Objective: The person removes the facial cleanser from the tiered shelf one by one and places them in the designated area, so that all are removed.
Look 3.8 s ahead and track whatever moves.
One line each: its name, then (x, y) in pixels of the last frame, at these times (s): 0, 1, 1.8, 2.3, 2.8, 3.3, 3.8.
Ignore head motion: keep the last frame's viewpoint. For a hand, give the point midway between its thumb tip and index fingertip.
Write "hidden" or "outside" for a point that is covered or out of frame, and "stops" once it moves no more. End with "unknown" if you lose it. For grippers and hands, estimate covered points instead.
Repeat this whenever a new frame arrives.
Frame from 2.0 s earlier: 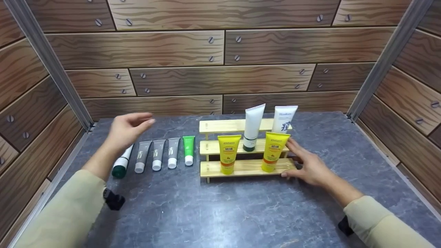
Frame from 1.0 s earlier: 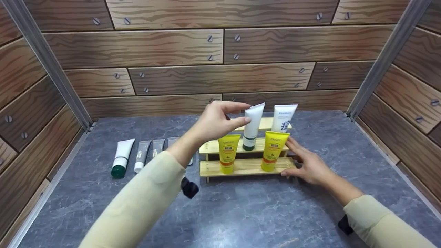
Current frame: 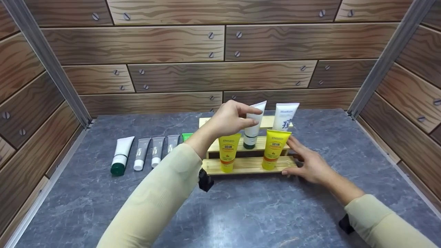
white tube with dark green cap: (253, 125) (250, 119) (204, 105) (183, 112) (174, 129) (173, 147) (177, 166)
left hand: (266, 122) (257, 114) (211, 99) (189, 104) (179, 119) (177, 135) (182, 151)

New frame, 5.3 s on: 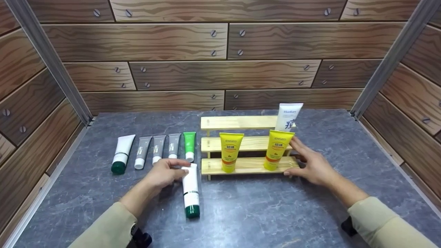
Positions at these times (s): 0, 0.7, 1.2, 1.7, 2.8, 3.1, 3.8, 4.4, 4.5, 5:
left hand: (197, 171) (199, 171) (199, 173) (197, 175) (196, 176) (193, 177) (192, 177) (189, 161) (192, 154) (235, 120)

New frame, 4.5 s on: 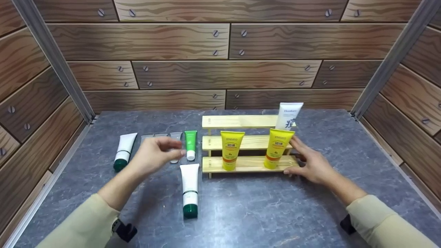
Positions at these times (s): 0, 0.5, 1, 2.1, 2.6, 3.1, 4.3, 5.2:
white tube with blue band: (287, 121) (287, 121) (287, 121) (286, 122) (286, 121) (284, 114) (235, 95) (186, 107)
left hand: (193, 152) (236, 118) (286, 108) (299, 118) (293, 117) (291, 109) (239, 89) (190, 100)

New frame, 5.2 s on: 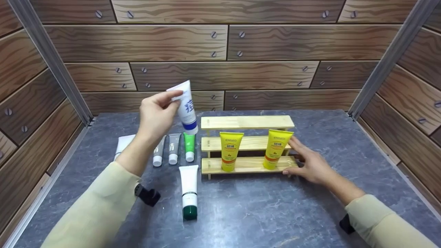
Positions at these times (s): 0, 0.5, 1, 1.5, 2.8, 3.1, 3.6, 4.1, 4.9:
white tube with blue band: (185, 108) (176, 123) (169, 136) (162, 149) (160, 181) (161, 185) (166, 191) stops
left hand: (189, 102) (180, 114) (172, 125) (165, 135) (166, 162) (168, 166) (174, 172) stops

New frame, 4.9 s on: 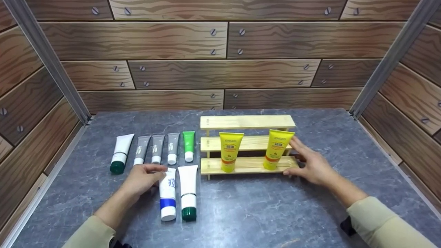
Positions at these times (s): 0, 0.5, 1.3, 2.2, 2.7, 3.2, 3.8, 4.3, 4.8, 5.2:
white tube with blue band: (167, 193) (168, 192) (167, 192) (166, 192) (166, 192) (164, 192) (163, 174) stops
left hand: (174, 174) (174, 173) (173, 174) (171, 174) (171, 174) (171, 175) (166, 171) (181, 155) (217, 150) (232, 149)

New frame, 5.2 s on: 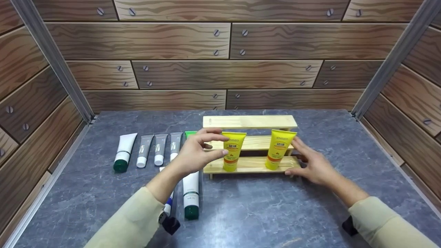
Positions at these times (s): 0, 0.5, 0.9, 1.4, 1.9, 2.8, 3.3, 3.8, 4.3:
yellow tube with orange band: (232, 152) (232, 152) (232, 151) (233, 151) (233, 151) (232, 152) (228, 153) (213, 146) (194, 144)
left hand: (235, 149) (240, 151) (241, 152) (240, 151) (240, 151) (240, 150) (236, 148) (220, 141) (202, 139)

